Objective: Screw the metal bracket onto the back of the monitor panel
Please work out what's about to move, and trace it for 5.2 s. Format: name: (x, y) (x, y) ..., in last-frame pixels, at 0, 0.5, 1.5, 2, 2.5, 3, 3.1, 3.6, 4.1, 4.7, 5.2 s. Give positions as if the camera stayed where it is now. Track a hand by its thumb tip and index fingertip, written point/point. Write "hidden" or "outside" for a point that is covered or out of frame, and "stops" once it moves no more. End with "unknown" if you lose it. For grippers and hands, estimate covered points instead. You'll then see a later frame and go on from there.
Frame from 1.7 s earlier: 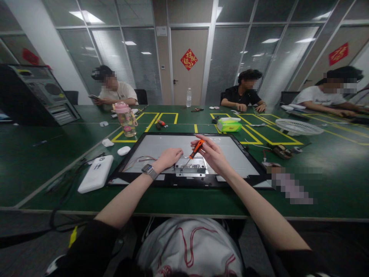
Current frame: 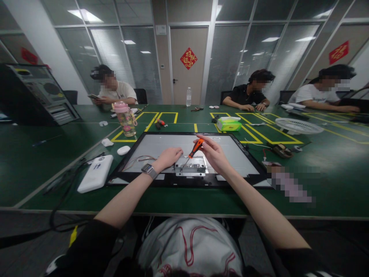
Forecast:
right hand: (203, 143)/(197, 137) (201, 145)/(197, 138) (201, 144)/(196, 139) (202, 144)/(196, 139) (202, 144)/(198, 141) (201, 146)/(198, 141) (202, 145)/(198, 139) (199, 147)/(196, 139) (196, 150)/(197, 141) (197, 150)/(196, 142) (201, 146)/(197, 138)

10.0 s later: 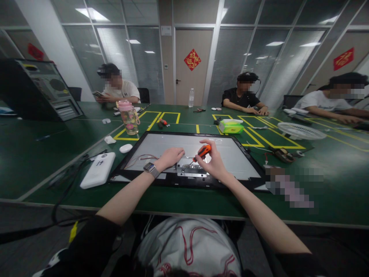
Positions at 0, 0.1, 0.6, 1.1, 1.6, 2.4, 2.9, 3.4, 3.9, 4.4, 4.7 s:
right hand: (197, 157)/(201, 144) (197, 157)/(200, 145) (199, 156)/(202, 151) (199, 153)/(202, 152) (197, 153)/(203, 152) (199, 151)/(203, 151) (202, 151)/(202, 148) (199, 152)/(203, 151) (199, 152)/(203, 151) (202, 153)/(204, 150) (199, 151)/(204, 152)

